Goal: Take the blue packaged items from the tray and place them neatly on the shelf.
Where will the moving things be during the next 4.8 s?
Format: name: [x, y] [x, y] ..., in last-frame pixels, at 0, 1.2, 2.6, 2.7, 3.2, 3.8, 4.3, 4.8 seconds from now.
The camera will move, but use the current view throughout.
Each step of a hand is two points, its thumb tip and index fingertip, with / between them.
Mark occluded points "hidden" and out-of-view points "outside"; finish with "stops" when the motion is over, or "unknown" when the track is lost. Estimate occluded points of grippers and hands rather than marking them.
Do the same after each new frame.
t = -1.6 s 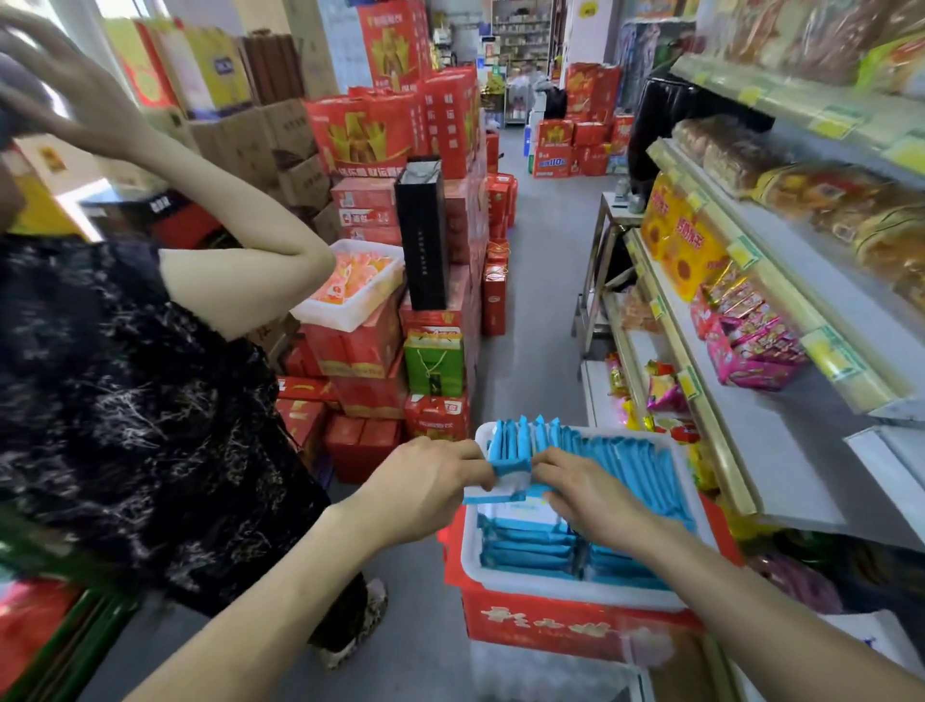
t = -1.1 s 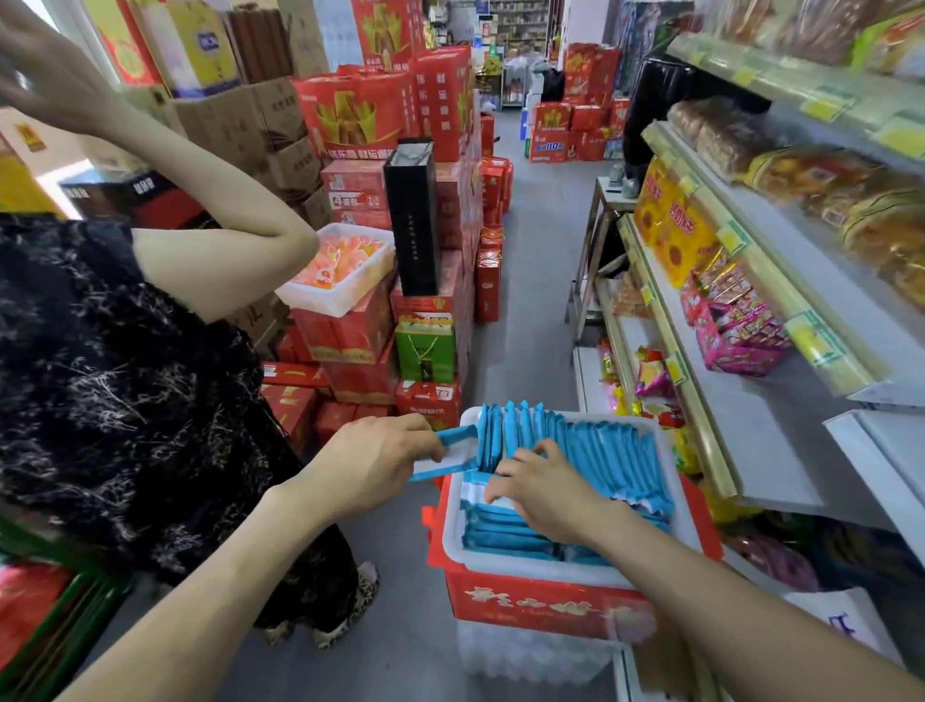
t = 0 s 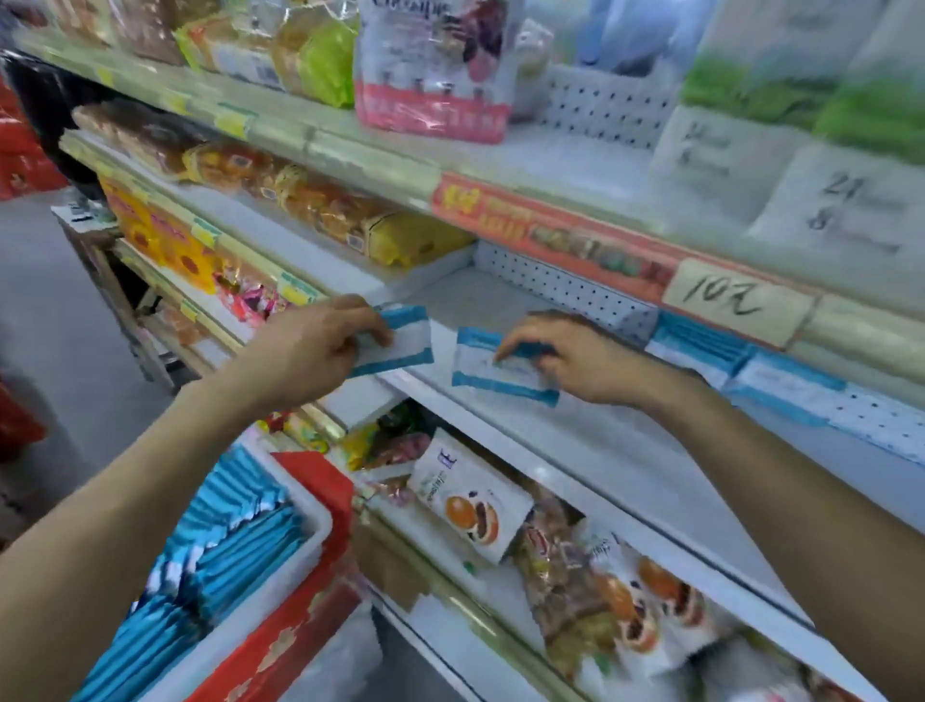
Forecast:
blue and white packet: [392, 342] [528, 391] [686, 389] [688, 390] [679, 385] stops
blue and white packet: [502, 366] [683, 380] hidden hidden hidden hidden hidden hidden
left hand: [347, 346]/[383, 342] [493, 387]/[529, 396] [667, 366]/[689, 384] [664, 367]/[689, 389] [645, 380]/[675, 390] [335, 423]/[353, 398] outside outside
right hand: [545, 360]/[503, 361] [723, 370]/[686, 360] outside/[879, 462] [923, 516]/[878, 464] [839, 492]/[800, 448] [484, 401]/[461, 379] [175, 554]/[158, 552] [33, 583]/[18, 567]

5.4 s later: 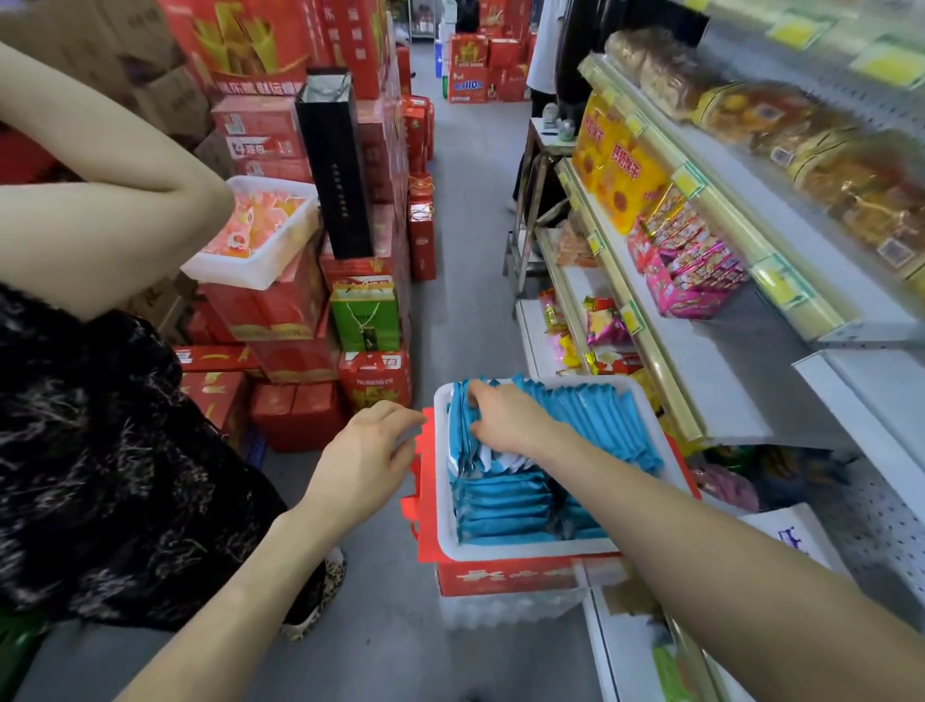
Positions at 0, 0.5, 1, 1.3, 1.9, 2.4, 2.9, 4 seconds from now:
blue and white packet: [471, 415] [522, 407] [634, 432] [646, 441] [688, 456] [758, 459] outside outside
blue and white packet: hidden [496, 432] [509, 433] [504, 443] [507, 445] [606, 400] outside outside
left hand: [407, 441]/[424, 418] [453, 421]/[470, 405] [492, 412]/[517, 410] [483, 414]/[490, 426] [498, 419]/[500, 431] [592, 379]/[606, 401] [889, 426]/outside outside
right hand: [481, 418]/[478, 402] [540, 409]/[521, 388] [646, 436]/[631, 407] [656, 446]/[641, 416] [710, 464]/[683, 434] [794, 468]/[750, 433] outside outside

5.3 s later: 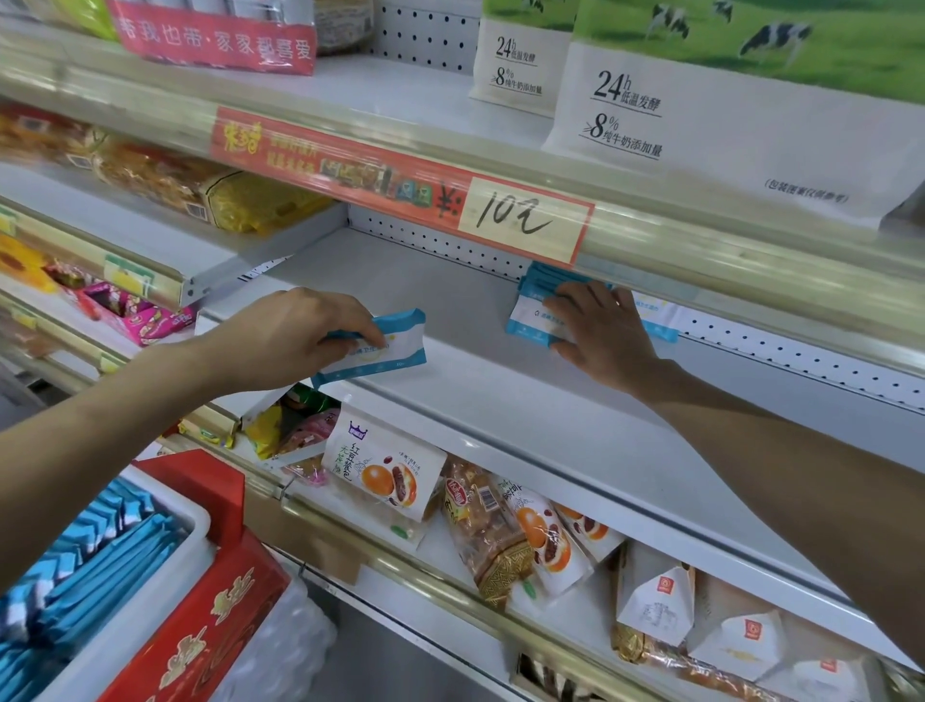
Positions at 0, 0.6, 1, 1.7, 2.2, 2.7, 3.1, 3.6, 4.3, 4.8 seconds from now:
blue and white packet: [541, 318] [569, 329] hidden hidden hidden hidden hidden hidden hidden hidden
blue and white packet: [374, 349] [502, 328] [558, 337] [562, 334] [547, 334] [547, 334] hidden hidden hidden hidden
left hand: [347, 344]/[378, 343] [483, 316]/[502, 325] [539, 321]/[555, 333] [529, 324]/[558, 323] [484, 319]/[511, 301] [144, 377]/[153, 349] outside outside outside outside
right hand: [560, 347]/[558, 311] [640, 372]/[620, 349] [707, 409]/[688, 380] [694, 415]/[673, 394] [621, 386]/[602, 367] [315, 371]/[301, 358] [67, 523]/[45, 513] outside outside outside

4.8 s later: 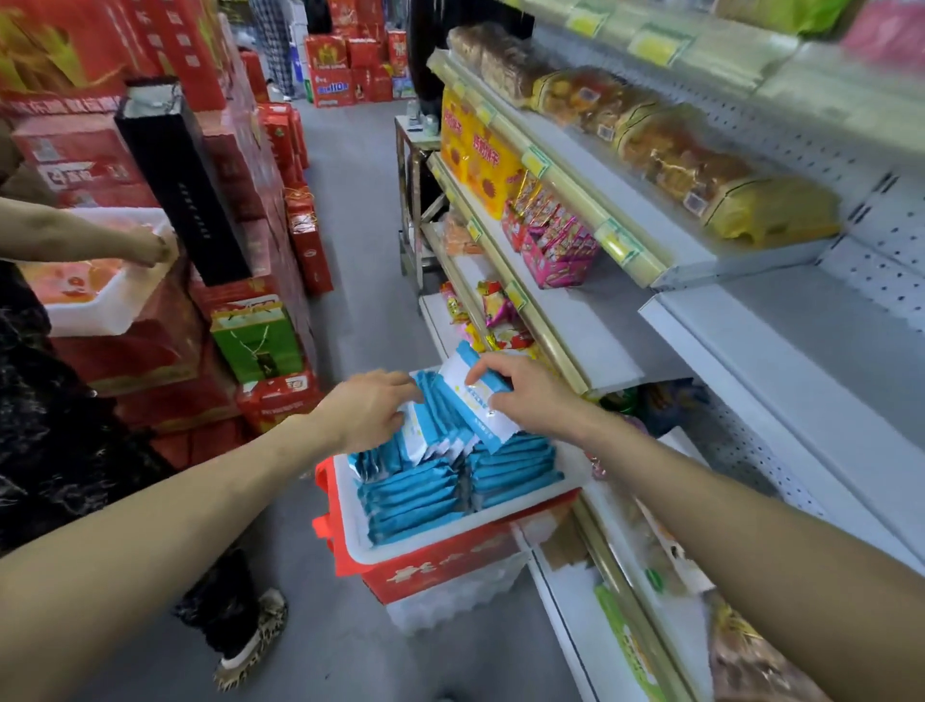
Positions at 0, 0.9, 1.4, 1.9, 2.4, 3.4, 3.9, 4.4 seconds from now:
blue and white packet: [477, 398] [538, 409] [526, 433] [517, 440] [519, 456] [507, 442] [512, 444] [522, 441]
blue and white packet: [415, 431] [415, 431] [415, 431] [413, 414] [418, 422] [417, 421] [423, 406] [432, 414]
left hand: [397, 412]/[420, 398] [400, 413]/[425, 400] [409, 411]/[434, 396] [392, 382]/[420, 377] [411, 395]/[434, 395] [409, 411]/[414, 406] [420, 392]/[420, 377] [422, 397]/[431, 409]
right hand: [502, 398]/[470, 386] [558, 412]/[531, 393] [538, 434]/[521, 411] [531, 441]/[516, 423] [530, 436]/[498, 434] [526, 428]/[528, 431] [553, 440]/[520, 439] [561, 441]/[531, 441]

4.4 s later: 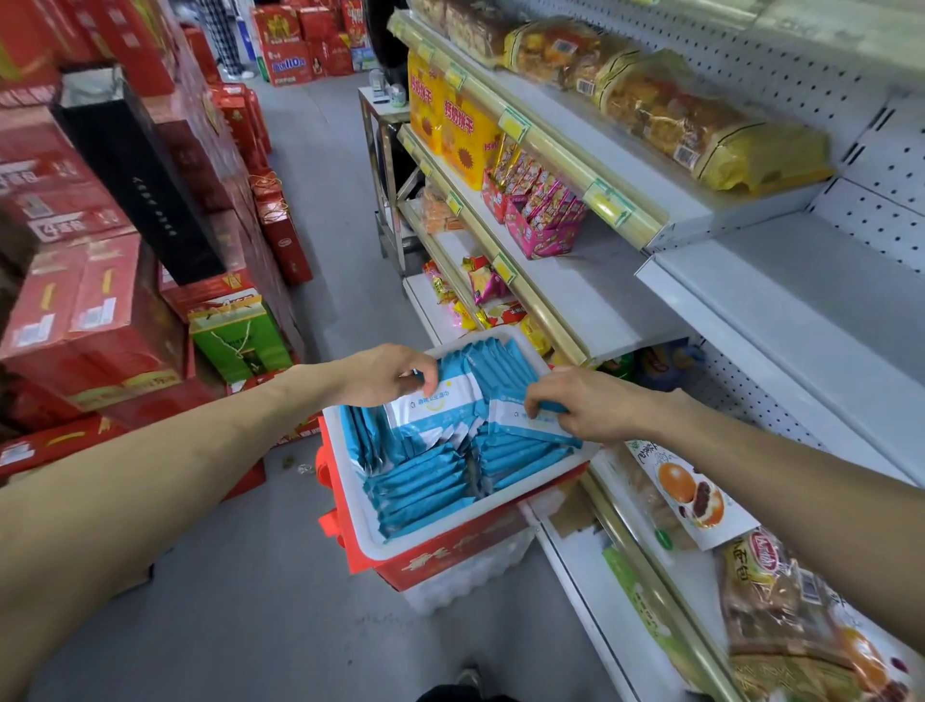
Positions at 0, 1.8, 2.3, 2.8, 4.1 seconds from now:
blue and white packet: [529, 420] outside outside hidden hidden
blue and white packet: [435, 402] outside outside outside outside
left hand: [419, 383]/[430, 395] [811, 312]/[875, 342] outside outside [481, 341]/[498, 328]
right hand: [567, 415]/[536, 418] outside outside outside [599, 381]/[580, 370]

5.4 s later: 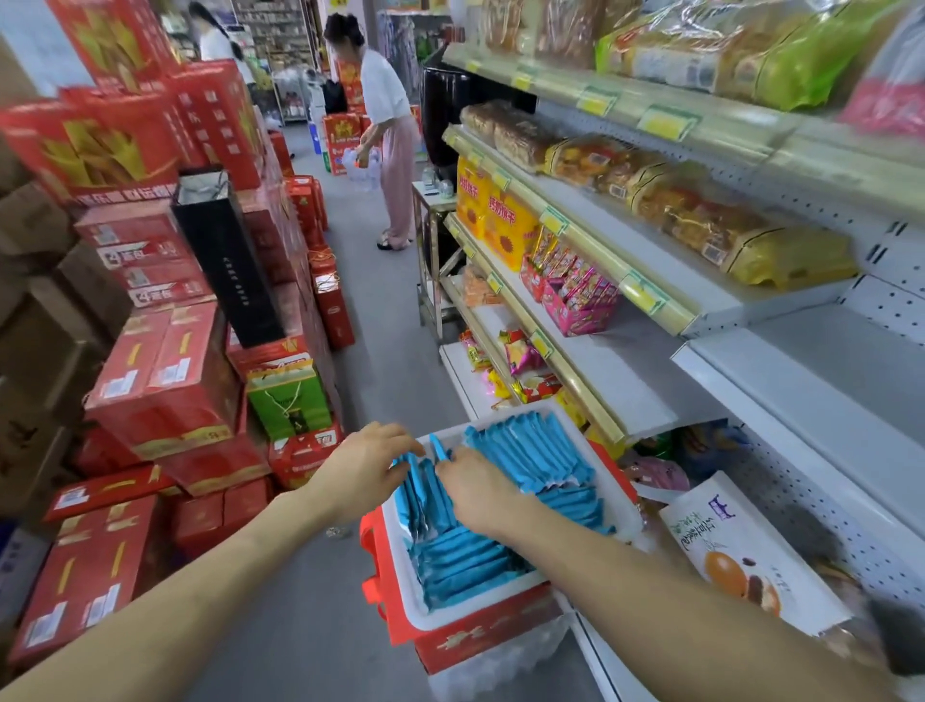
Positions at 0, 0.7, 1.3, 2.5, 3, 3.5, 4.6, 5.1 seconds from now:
blue and white packet: [441, 454] [494, 459] [531, 467] [906, 457] outside outside hidden hidden
blue and white packet: [416, 485] [410, 481] [412, 479] [747, 397] outside outside outside outside
left hand: [402, 464]/[421, 454] [378, 466]/[403, 461] [389, 483]/[404, 487] [729, 375]/[770, 384] outside outside outside outside
right hand: [463, 482]/[454, 479] [509, 450]/[495, 453] [543, 456]/[532, 455] outside/[918, 454] outside outside outside outside

